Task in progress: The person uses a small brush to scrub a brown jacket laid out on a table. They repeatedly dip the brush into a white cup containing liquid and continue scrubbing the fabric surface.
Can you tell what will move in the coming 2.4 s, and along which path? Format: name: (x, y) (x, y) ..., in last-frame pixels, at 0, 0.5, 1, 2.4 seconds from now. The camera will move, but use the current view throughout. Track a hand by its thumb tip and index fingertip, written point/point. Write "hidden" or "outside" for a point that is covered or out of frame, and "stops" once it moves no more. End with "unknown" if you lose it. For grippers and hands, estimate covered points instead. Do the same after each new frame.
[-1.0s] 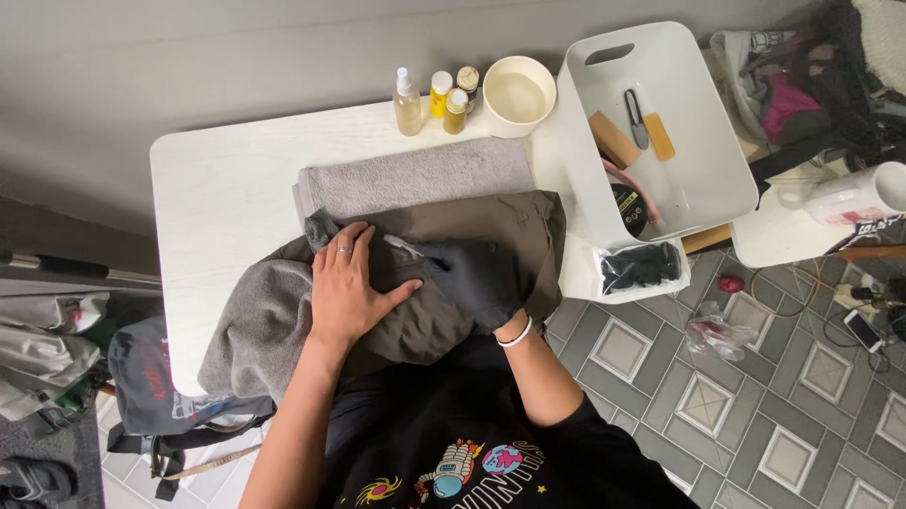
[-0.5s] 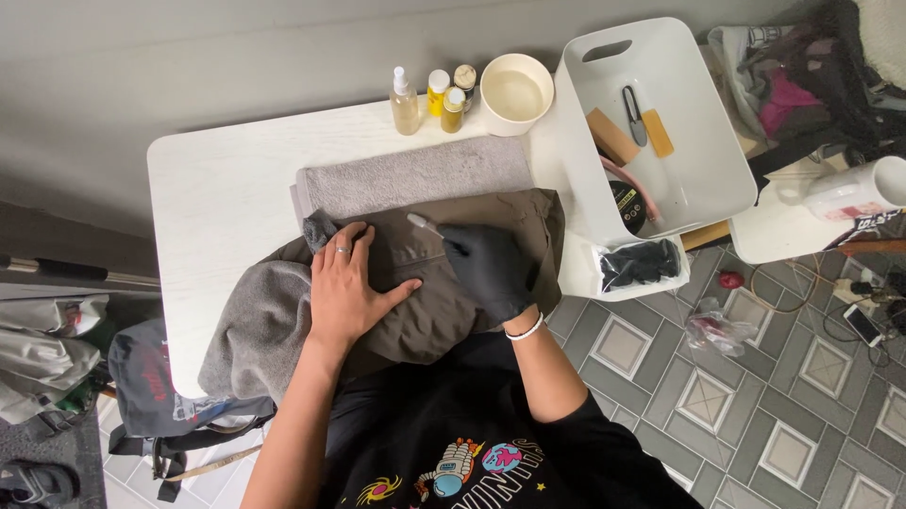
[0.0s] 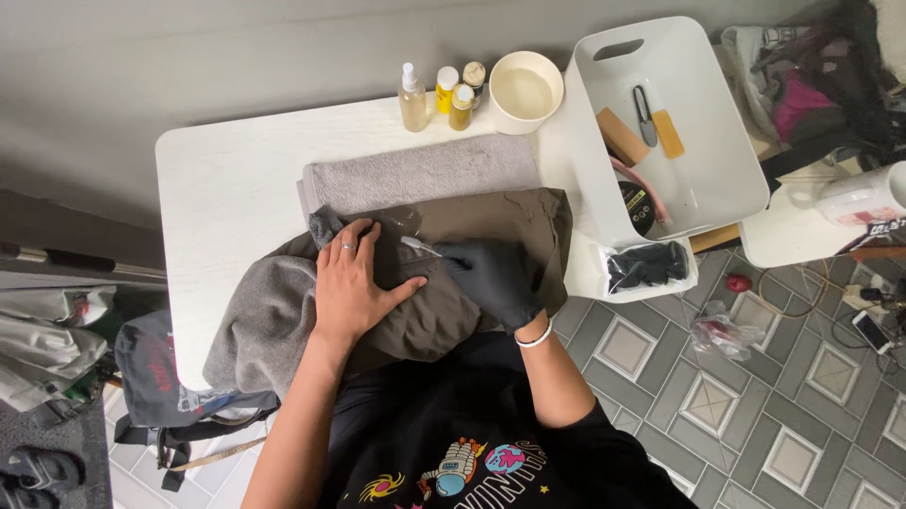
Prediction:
small toothbrush-like brush: (426, 249) (435, 240) (431, 265) (445, 261)
right hand: (446, 251)/(439, 259) (449, 246)/(445, 256) (451, 274)/(440, 269) (465, 282)/(448, 265)

